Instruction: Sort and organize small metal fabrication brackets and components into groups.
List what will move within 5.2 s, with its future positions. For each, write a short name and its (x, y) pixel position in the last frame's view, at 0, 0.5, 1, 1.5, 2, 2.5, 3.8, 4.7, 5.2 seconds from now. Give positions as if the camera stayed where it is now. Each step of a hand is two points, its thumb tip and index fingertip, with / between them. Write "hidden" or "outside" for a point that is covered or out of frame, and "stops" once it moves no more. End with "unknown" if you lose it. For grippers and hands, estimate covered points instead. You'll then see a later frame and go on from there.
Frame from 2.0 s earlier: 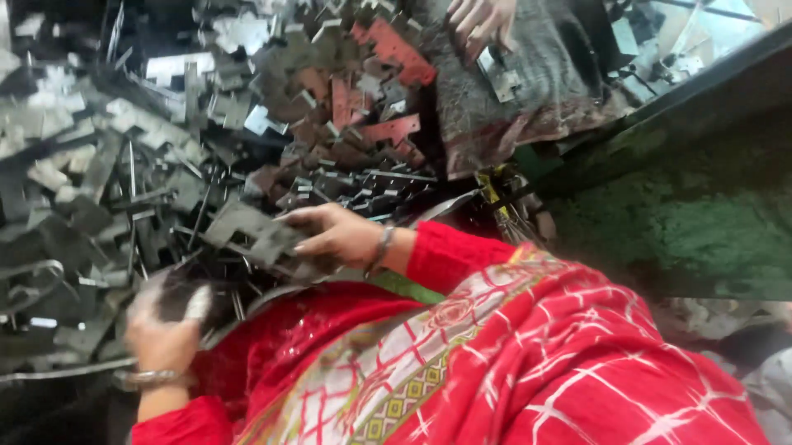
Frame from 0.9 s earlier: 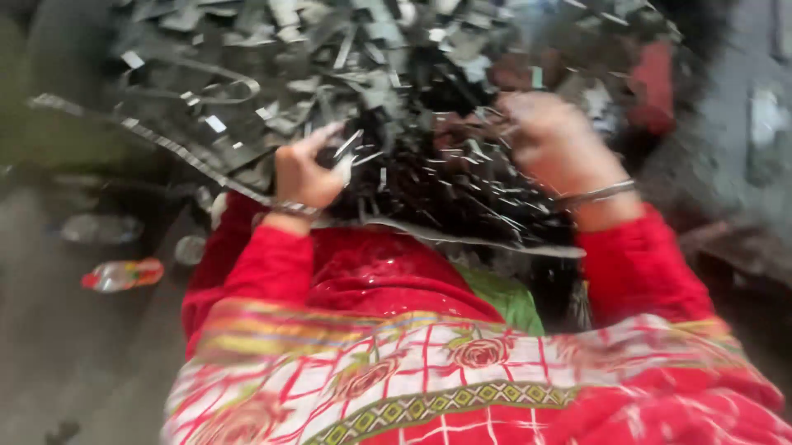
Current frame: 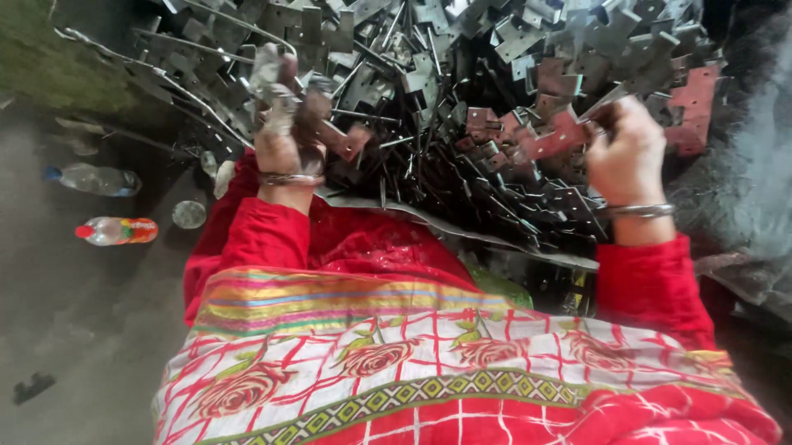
grey notched hinge plate: (309, 109) (363, 135) (302, 118) (414, 145) outside hidden hidden hidden hidden
grey notched hinge plate: (567, 131) (583, 142) (551, 122) (446, 156) outside hidden hidden hidden hidden
grey notched hinge plate: hidden hidden hidden hidden hidden hidden (348, 132) (466, 144) outside
silver notched hinge plate: hidden hidden hidden hidden hidden hidden (551, 103) (483, 148) outside
left hand: (288, 94)/(270, 62) (382, 158)/(383, 135) (321, 121)/(328, 118) (424, 155)/(424, 137) (303, 133)/(309, 117) (314, 99)/(315, 97) (358, 137)/(364, 114) (451, 178)/(453, 130) (322, 133)/(323, 111)
right hand: (591, 124)/(598, 121) (600, 142)/(599, 140) (548, 164)/(555, 129) (449, 185)/(444, 152) outside (642, 124)/(643, 98) (586, 136)/(592, 116) (495, 179)/(489, 141) outside

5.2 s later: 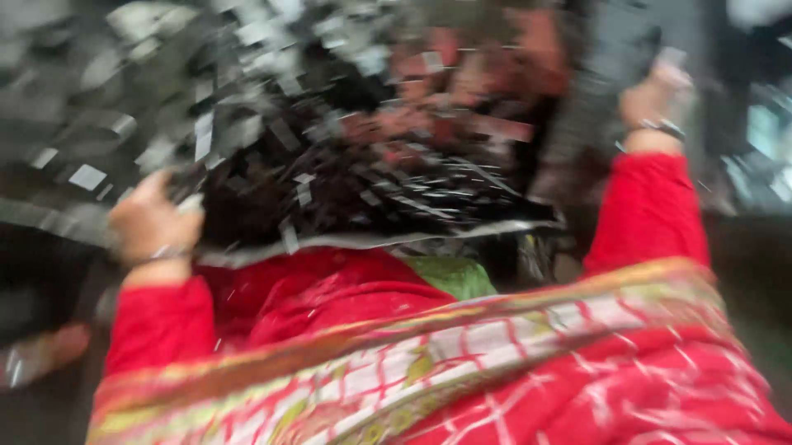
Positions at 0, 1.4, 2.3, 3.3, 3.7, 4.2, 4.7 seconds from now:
grey notched hinge plate: hidden (143, 167) (260, 188) hidden hidden hidden hidden
grey notched hinge plate: hidden (302, 137) (289, 209) hidden hidden hidden hidden
silver notched hinge plate: hidden hidden hidden hidden outside (184, 162) (55, 201)
left hand: (186, 198)/(176, 177) (165, 176)/(133, 163) (270, 183)/(277, 164) (132, 111)/(137, 110) (3, 135)/outside (209, 159)/(189, 149) (91, 160)/(88, 156)
right hand: (646, 80)/(672, 52) (331, 133)/(306, 120) (331, 224)/(285, 202) (430, 55)/(416, 24) (223, 136)/(228, 136) (277, 77)/(239, 47) (416, 86)/(419, 74)

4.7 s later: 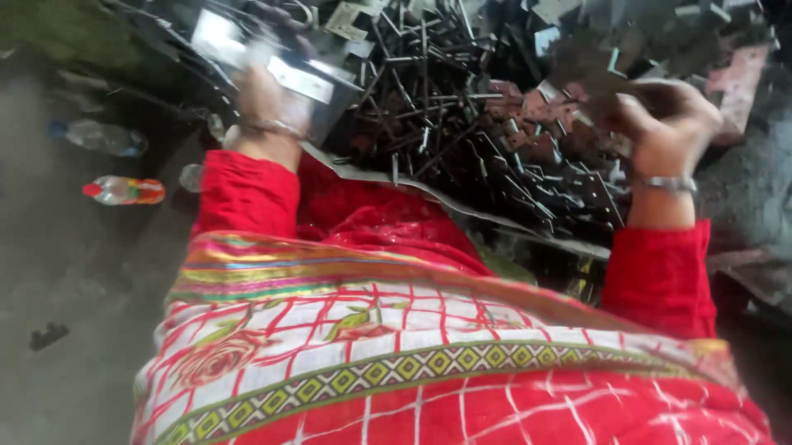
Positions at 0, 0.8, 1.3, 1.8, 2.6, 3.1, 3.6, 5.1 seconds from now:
silver notched hinge plate: (264, 58) (634, 105) outside outside outside hidden hidden hidden
grey notched hinge plate: (613, 101) (668, 115) outside outside outside hidden hidden hidden
silver notched hinge plate: hidden hidden hidden (332, 88) (408, 138) (364, 79) (408, 116) hidden
grey notched hinge plate: hidden hidden hidden hidden (663, 140) (627, 82) (580, 121) hidden
left hand: (291, 37)/(289, 34) (384, 121)/(390, 81) (385, 94)/(383, 85) (320, 93)/(308, 53) (407, 149)/(417, 130) (360, 93)/(361, 78) (412, 100)/(425, 76) (356, 99)/(361, 64)
right hand: (609, 96)/(618, 85) (663, 151)/(665, 126) outside (567, 91)/(566, 69) (699, 142)/(710, 140) (637, 127)/(653, 107) (620, 64)/(622, 54) (535, 118)/(538, 83)

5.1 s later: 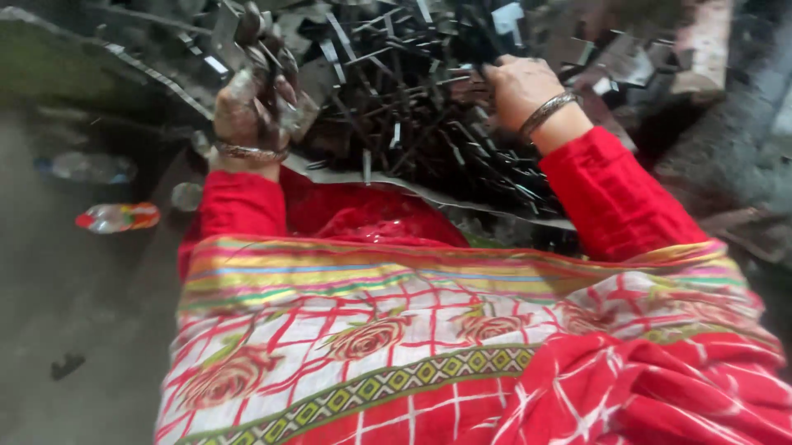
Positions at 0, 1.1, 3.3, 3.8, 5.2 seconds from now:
grey notched hinge plate: (262, 68) (336, 115) hidden hidden hidden
reddish notched hinge plate: (476, 87) (520, 99) hidden hidden hidden
silver notched hinge plate: hidden hidden (389, 83) (323, 47) (334, 88)
grey notched hinge plate: hidden hidden hidden (620, 80) (577, 100)
left hand: (300, 104)/(301, 67) (333, 87)/(342, 73) (373, 50)/(362, 39) (290, 8)/(299, 32) (355, 86)/(356, 76)
right hand: (490, 103)/(488, 68) (518, 142)/(532, 100) (612, 58)/(609, 50) (621, 111)/(631, 72) (577, 102)/(580, 56)

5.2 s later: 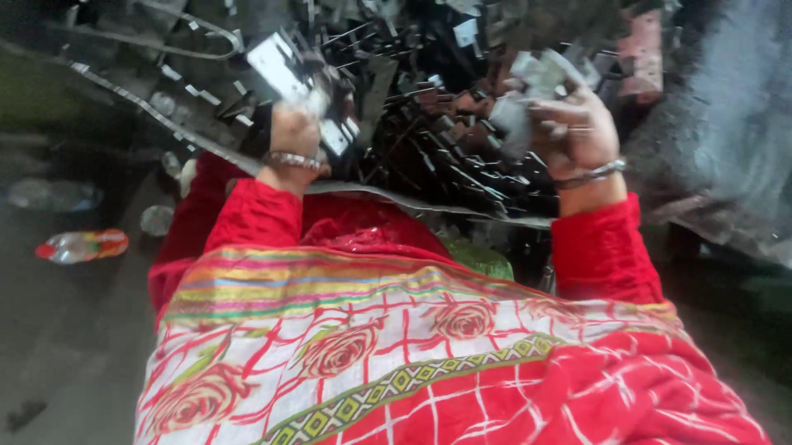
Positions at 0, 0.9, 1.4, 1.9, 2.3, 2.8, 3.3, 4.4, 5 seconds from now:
silver notched hinge plate: (301, 94) (764, 117) (722, 105) (722, 105) (722, 105) hidden hidden hidden hidden
grey notched hinge plate: (532, 99) (770, 121) (734, 108) (734, 108) (734, 108) hidden hidden hidden hidden
grey notched hinge plate: hidden hidden (303, 56) (339, 112) (346, 128) (373, 103) (331, 105) (739, 98) (730, 98)
reddish notched hinge plate: hidden hidden hidden (606, 52) (583, 98) (557, 125) (493, 88) (746, 101) (741, 100)
left hand: (324, 93)/(326, 83) (380, 116)/(360, 83) (306, 25)/(308, 7) (353, 112)/(356, 104) (359, 128)/(358, 125) (387, 109)/(395, 95) (327, 79)/(342, 64) (271, 81)/(269, 68) outside/(231, 2)
right hand: (536, 102)/(537, 59) (747, 133)/(780, 91) (510, 121)/(506, 99) (654, 33)/(675, 17) (603, 90)/(589, 93) (573, 103)/(566, 99) (499, 111)/(502, 72) (704, 114)/(752, 76) (477, 99)/(474, 92)

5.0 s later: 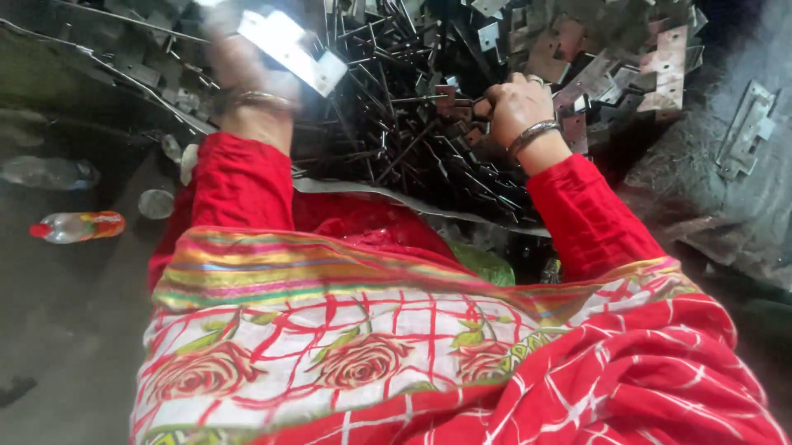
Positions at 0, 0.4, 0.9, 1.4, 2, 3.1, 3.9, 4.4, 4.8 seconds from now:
silver notched hinge plate: (287, 49) (368, 85) (312, 75) (373, 129) (744, 109) (741, 152) hidden hidden hidden
grey notched hinge plate: hidden (501, 90) (590, 102) (385, 135) (746, 112) (752, 157) hidden hidden hidden
grey notched hinge plate: hidden hidden hidden hidden hidden (394, 101) (395, 113) (355, 59) (394, 147)
grey notched hinge plate: hidden hidden hidden hidden hidden hidden (658, 142) (501, 130) (435, 102)
left hand: outside (382, 92)/(387, 90) (319, 49)/(321, 39) (365, 108)/(388, 101) (274, 132)/(260, 112) (392, 106)/(397, 95) (396, 130)/(402, 110) (363, 28)/(376, 24) (388, 123)/(407, 106)
right hand: (489, 110)/(488, 103) (497, 86)/(512, 80) (618, 82)/(621, 73) (405, 151)/(396, 97) (702, 126)/(760, 81) (502, 146)/(503, 132) (712, 107)/(702, 111) (511, 117)/(513, 95) (436, 128)/(439, 73)

